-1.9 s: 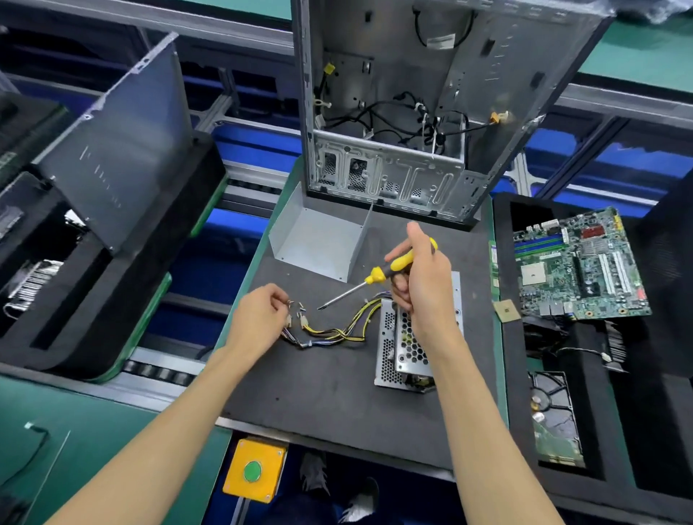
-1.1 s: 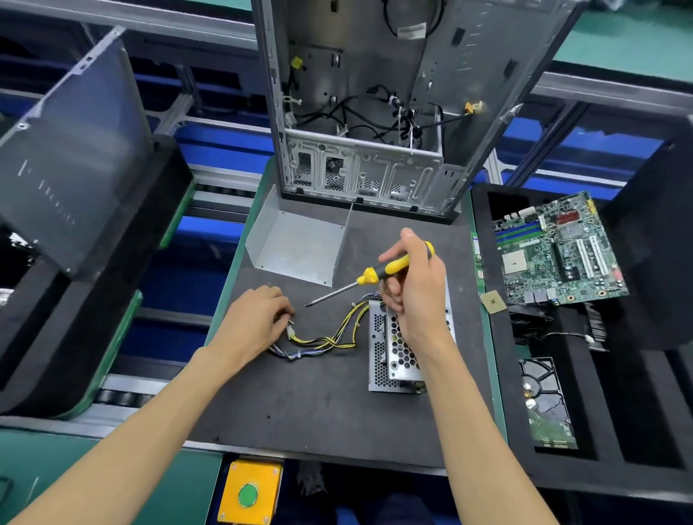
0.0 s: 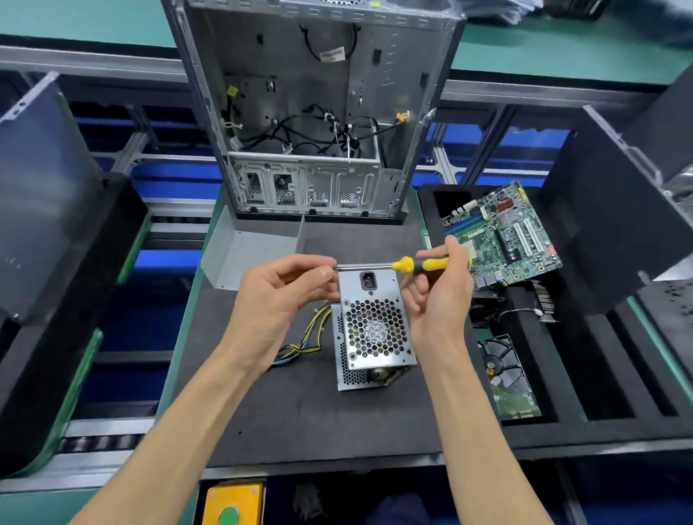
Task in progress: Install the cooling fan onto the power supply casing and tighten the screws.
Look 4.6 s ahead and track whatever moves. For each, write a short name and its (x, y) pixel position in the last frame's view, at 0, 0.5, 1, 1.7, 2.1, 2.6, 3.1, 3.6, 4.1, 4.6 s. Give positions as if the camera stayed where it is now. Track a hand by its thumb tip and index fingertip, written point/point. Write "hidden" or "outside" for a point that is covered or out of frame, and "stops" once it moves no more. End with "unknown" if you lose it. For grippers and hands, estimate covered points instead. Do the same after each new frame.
small silver screw: (336, 267) (335, 275) (347, 265) (334, 274) (336, 273) (337, 272) (336, 274) (334, 276) (335, 276) (355, 295)
left hand: (331, 273)/(335, 265) (323, 276)/(334, 270) (354, 327)/(346, 336) (351, 333)/(363, 318) (356, 334)/(368, 316) (356, 335)/(364, 314) (358, 332)/(365, 306) stops
right hand: (444, 240)/(424, 262) (439, 238)/(417, 262) (448, 252)/(426, 271) (435, 251)/(417, 270) (438, 252)/(421, 270) (438, 251)/(420, 270) (436, 251)/(421, 269) (436, 251)/(419, 269) (438, 250)/(421, 270) (415, 203)/(418, 247)

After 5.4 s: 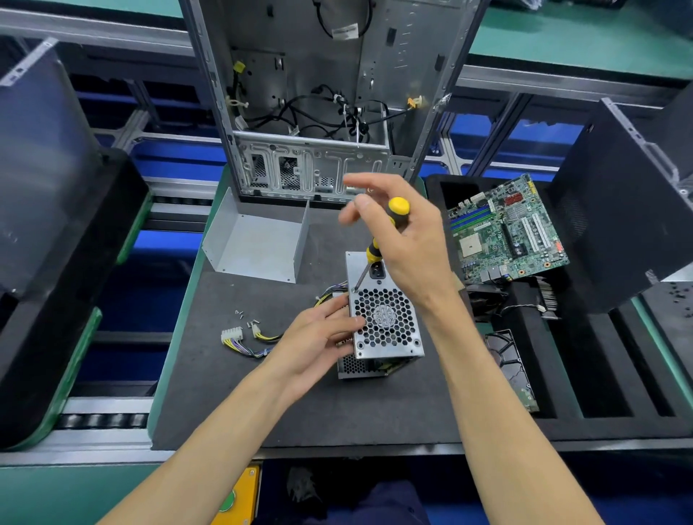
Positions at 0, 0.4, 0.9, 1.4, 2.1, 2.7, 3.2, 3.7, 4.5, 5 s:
yellow and black screwdriver: (375, 252) (364, 248) (360, 253) (359, 252) (361, 260) (344, 230) (353, 260) (367, 264) (384, 268) (379, 257)
left hand: (367, 321)/(373, 296) (364, 321)/(370, 297) (361, 323)/(369, 299) (360, 324)/(366, 300) (358, 324)/(362, 299) (352, 331)/(362, 319) (358, 325)/(362, 301) (352, 327)/(363, 311) (245, 316)/(257, 313) (251, 318)/(256, 320)
right hand: (361, 195)/(349, 190) (356, 200)/(366, 199) (368, 198)/(344, 183) (375, 196)/(345, 179) (367, 213)/(354, 216) (361, 205)/(335, 246) (318, 220)/(356, 246) (351, 198)/(337, 261) (424, 223)/(432, 256) (410, 232)/(421, 247)

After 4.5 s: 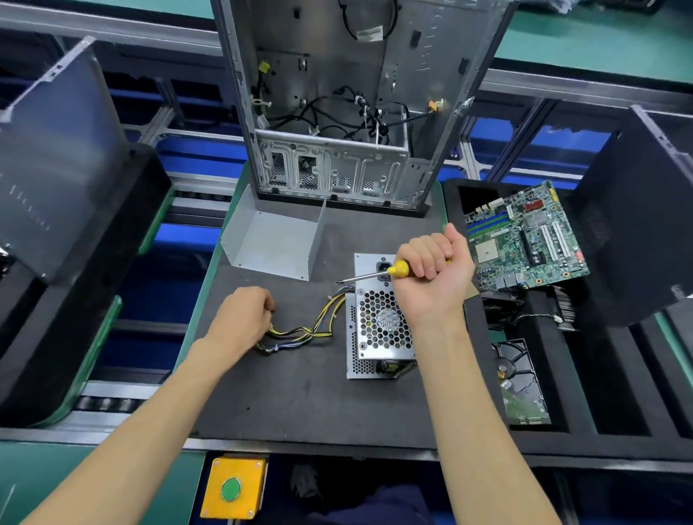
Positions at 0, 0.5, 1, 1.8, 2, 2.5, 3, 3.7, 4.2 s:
yellow and black screwdriver: (398, 270) (394, 259) (405, 265) (421, 273) (426, 275) (485, 300) (488, 318) (478, 321) (471, 322)
small silver screw: hidden hidden hidden (358, 279) (365, 284) (424, 319) (440, 347) stops
left hand: (258, 311)/(270, 309) (264, 313)/(269, 316) (309, 275)/(325, 270) (349, 277)/(357, 274) (357, 282)/(371, 276) (380, 329)/(359, 330) (386, 346)/(388, 342) stops
right hand: (441, 226)/(448, 260) (426, 235)/(436, 251) (439, 245)/(449, 263) (456, 254)/(472, 274) (463, 253)/(480, 273) (558, 247)/(551, 277) (537, 247)/(541, 286) (519, 249)/(522, 286) (507, 251)/(509, 288)

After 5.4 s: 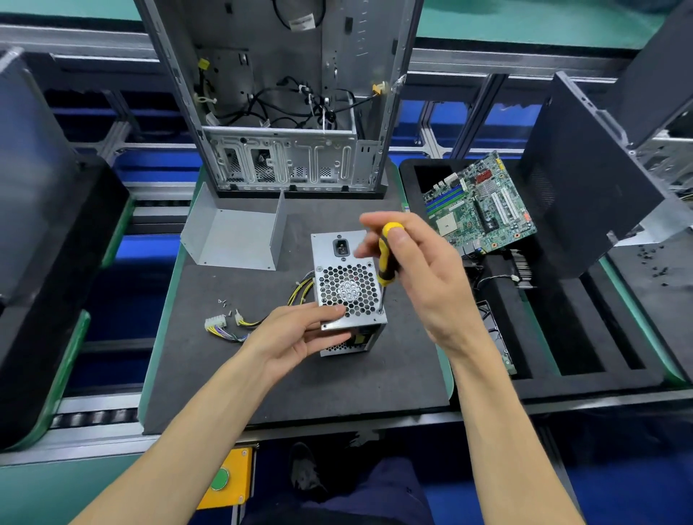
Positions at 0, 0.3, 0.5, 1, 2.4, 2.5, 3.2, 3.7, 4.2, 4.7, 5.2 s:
yellow and black screwdriver: (386, 276) (396, 285) (389, 276) (386, 281) (385, 277) (381, 288) (332, 222) (323, 243) (339, 244) (352, 237) (356, 241)
left hand: (345, 317)/(348, 315) (346, 318)/(348, 316) (347, 317)/(347, 315) (345, 317)/(347, 314) (342, 317)/(344, 316) (343, 317)/(344, 317) (224, 301)/(231, 297) (231, 309)/(233, 315) (229, 317)/(231, 315) (245, 262)/(260, 262) (284, 258)/(287, 247)
right hand: (388, 229)/(362, 221) (388, 222)/(394, 234) (393, 230)/(366, 212) (400, 231)/(368, 214) (358, 229)/(370, 280) (369, 216)/(401, 265) (368, 183)/(372, 199) (349, 212)/(356, 221) (368, 214)/(374, 224) (386, 209)/(389, 218) (390, 212)/(394, 222)

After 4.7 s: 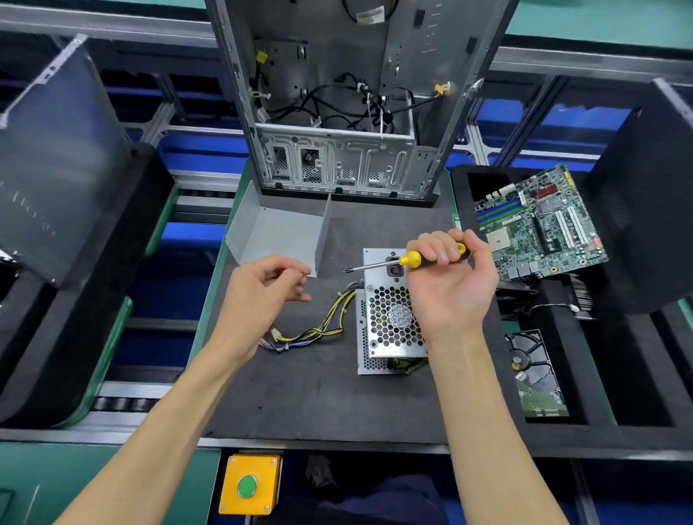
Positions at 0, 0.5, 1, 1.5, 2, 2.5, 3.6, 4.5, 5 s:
yellow and black screwdriver: (410, 260) (416, 266) (423, 282) (456, 300) (431, 322) (407, 326) (377, 324) (379, 315) (379, 314)
small silver screw: hidden (348, 275) (364, 281) (380, 313) (381, 341) (376, 344) hidden (373, 346) (372, 345)
left hand: (292, 274)/(309, 277) (340, 280)/(344, 270) (358, 291)/(364, 284) (344, 322)/(348, 324) (372, 357)/(377, 350) (373, 357)/(378, 350) (370, 355)/(374, 352) (263, 315)/(266, 315) (262, 322)/(261, 328)
right hand: (453, 233)/(456, 244) (460, 239)/(464, 250) (464, 266)/(471, 279) (528, 251)/(523, 281) (474, 248)/(480, 292) (436, 246)/(417, 293) (351, 243)/(375, 314) (361, 269)/(370, 268) (360, 286)/(383, 272)

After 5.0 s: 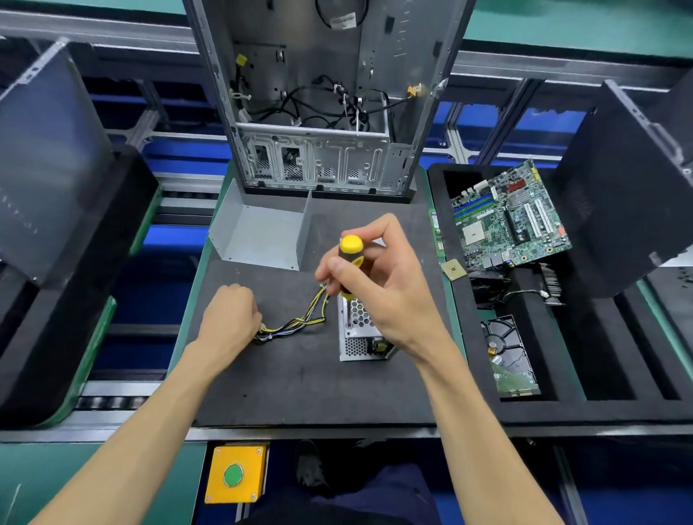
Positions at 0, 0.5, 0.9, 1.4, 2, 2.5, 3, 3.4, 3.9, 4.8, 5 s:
yellow and black screwdriver: (349, 288) (353, 289) (425, 262) (469, 260) (466, 258) (458, 251) (437, 244) (435, 239) (443, 244) (413, 232) (411, 233)
small silver screw: hidden hidden hidden (404, 279) (406, 276) (397, 258) (378, 250) (377, 245) (405, 266) (395, 269) (396, 269)
left hand: (246, 314)/(245, 320) (297, 287)/(305, 286) (354, 274)/(351, 274) (397, 272)/(402, 273) (394, 267)/(403, 261) (391, 267)/(393, 258) (375, 258)/(376, 249) (376, 251)/(377, 236) (358, 289)/(347, 291) stops
right hand: (331, 263)/(351, 249) (357, 232)/(322, 245) (476, 199)/(464, 213) (531, 228)/(521, 232) (523, 231)/(516, 232) (516, 231)/(508, 232) (495, 226)/(483, 226) (491, 221)/(480, 221) (493, 197)/(482, 211) (436, 177)/(412, 183) (413, 175)/(423, 183)

